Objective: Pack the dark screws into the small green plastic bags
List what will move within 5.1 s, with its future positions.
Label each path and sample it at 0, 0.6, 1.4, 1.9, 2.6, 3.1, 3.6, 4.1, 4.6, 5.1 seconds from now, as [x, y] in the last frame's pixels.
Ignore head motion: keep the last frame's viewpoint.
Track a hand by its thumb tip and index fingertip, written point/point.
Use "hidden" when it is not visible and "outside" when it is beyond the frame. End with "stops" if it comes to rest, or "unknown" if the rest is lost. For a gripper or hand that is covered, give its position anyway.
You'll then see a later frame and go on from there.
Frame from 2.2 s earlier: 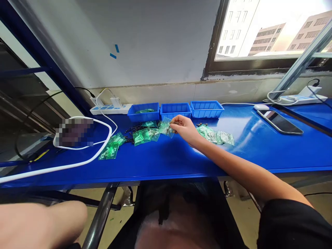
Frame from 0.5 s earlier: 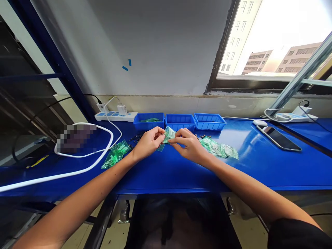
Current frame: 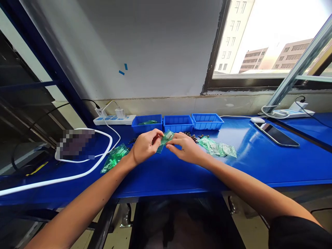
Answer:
left hand: [161, 138]/[163, 138] [167, 141]/[165, 129] [149, 128]/[149, 123] [155, 133]/[156, 134] [162, 141]/[163, 141] [162, 142]/[164, 142] [162, 137]/[162, 128] [165, 140]/[166, 140] [172, 144]/[173, 141] [171, 142]/[171, 134]
right hand: [166, 146]/[167, 150] [168, 137]/[171, 143] [167, 142]/[166, 148] [167, 159]/[164, 155] [170, 148]/[170, 128] [172, 144]/[168, 128] [176, 139]/[167, 135] [171, 142]/[169, 140] [172, 138]/[170, 136] [169, 141]/[168, 137]

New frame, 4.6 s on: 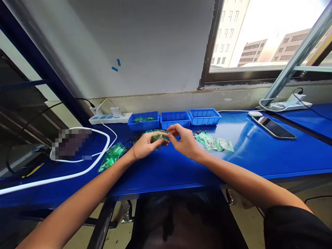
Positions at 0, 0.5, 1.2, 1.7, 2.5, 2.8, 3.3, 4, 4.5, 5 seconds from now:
small green plastic bag: [160, 136] [159, 136] [157, 140] stops
left hand: [168, 141]/[170, 138] [166, 138]/[168, 131] [160, 137]/[164, 137] [159, 136]/[163, 136] [160, 138]/[163, 138] [160, 140]/[163, 140] [159, 138]/[162, 135] [160, 139]/[160, 138] stops
right hand: [169, 135]/[167, 133] [166, 138]/[164, 134] [163, 143]/[158, 138] [161, 146]/[155, 139] [162, 143]/[158, 140] [162, 144]/[158, 142] [162, 144]/[156, 142] [162, 143]/[157, 143] [162, 144]/[158, 144] [162, 143]/[158, 140]

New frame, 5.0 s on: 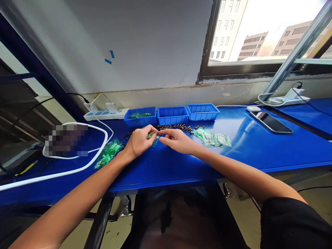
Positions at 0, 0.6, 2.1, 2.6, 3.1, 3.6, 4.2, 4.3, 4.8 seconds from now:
small green plastic bag: [154, 138] [154, 137] [155, 139] [156, 140] [158, 135] [160, 132] [160, 125] [161, 125] [163, 129]
left hand: [157, 134]/[157, 134] [158, 135]/[159, 133] [160, 139]/[163, 127] [162, 141]/[164, 132] [162, 139]/[158, 140] [160, 140]/[154, 144] [161, 133]/[158, 135] [160, 133]/[157, 136] [163, 136]/[158, 140]
right hand: [159, 139]/[155, 136] [159, 138]/[158, 138] [162, 139]/[165, 139] [162, 141]/[162, 141] [166, 132]/[168, 136] [165, 131]/[166, 133] [164, 129]/[169, 134] [162, 132]/[164, 135] [162, 139]/[161, 138]

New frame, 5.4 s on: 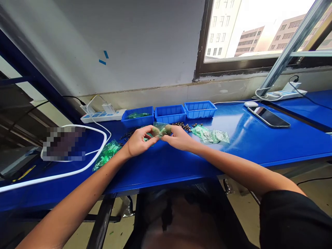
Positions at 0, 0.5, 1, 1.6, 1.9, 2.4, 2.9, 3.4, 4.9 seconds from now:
small green plastic bag: [160, 130] [159, 131] [160, 132] [160, 134] [159, 129] [159, 130] [156, 134] [154, 132] [161, 146]
left hand: [161, 138]/[159, 136] [160, 136]/[156, 138] [162, 137]/[158, 138] [165, 140]/[160, 138] [164, 134]/[157, 131] [161, 133]/[159, 132] [152, 133]/[151, 132] [147, 135]/[149, 131] [151, 143]/[158, 145]
right hand: [162, 137]/[163, 139] [159, 140]/[164, 137] [162, 140]/[166, 137] [162, 142]/[165, 135] [161, 134]/[165, 132] [163, 128]/[166, 131] [167, 131]/[164, 134] [160, 132]/[164, 137] [160, 144]/[163, 144]

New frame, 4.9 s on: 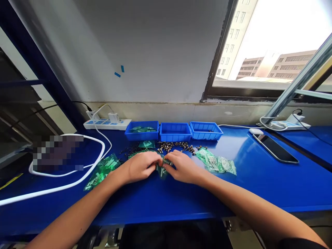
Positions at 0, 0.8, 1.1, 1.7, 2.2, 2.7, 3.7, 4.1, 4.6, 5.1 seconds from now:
small green plastic bag: [162, 168] [164, 171] [167, 171] [167, 170] [165, 165] [170, 150] [163, 155] [153, 154] [155, 154] [158, 156]
left hand: [153, 164]/[159, 167] [156, 167]/[161, 171] [158, 167]/[164, 172] [160, 169]/[164, 173] [162, 164]/[163, 169] [164, 156]/[170, 155] [162, 153]/[158, 138] [155, 152]/[156, 137] [154, 152]/[157, 138] [156, 156]/[161, 143]
right hand: [162, 165]/[164, 165] [165, 168]/[168, 168] [166, 169]/[170, 168] [168, 171]/[169, 166] [166, 162]/[173, 165] [174, 152]/[174, 153] [168, 148]/[162, 147] [161, 159]/[152, 141] [156, 160]/[154, 138] [159, 161]/[160, 157]

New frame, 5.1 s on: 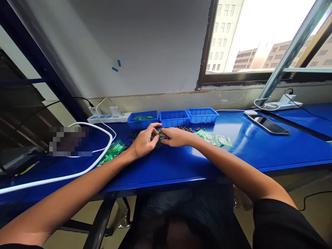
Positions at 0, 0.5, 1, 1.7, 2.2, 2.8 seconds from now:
small green plastic bag: [160, 137] [160, 138] [159, 138] [160, 139] [161, 142] [165, 145]
left hand: [159, 136]/[161, 125] [160, 138]/[165, 131] [161, 139]/[166, 133] [160, 141]/[167, 133] [160, 141]/[167, 133] [163, 142]/[171, 137]
right hand: [161, 142]/[162, 139] [160, 143]/[162, 141] [159, 145]/[161, 143] [159, 145]/[159, 142] [164, 151]/[161, 145] [251, 112]/[243, 110]

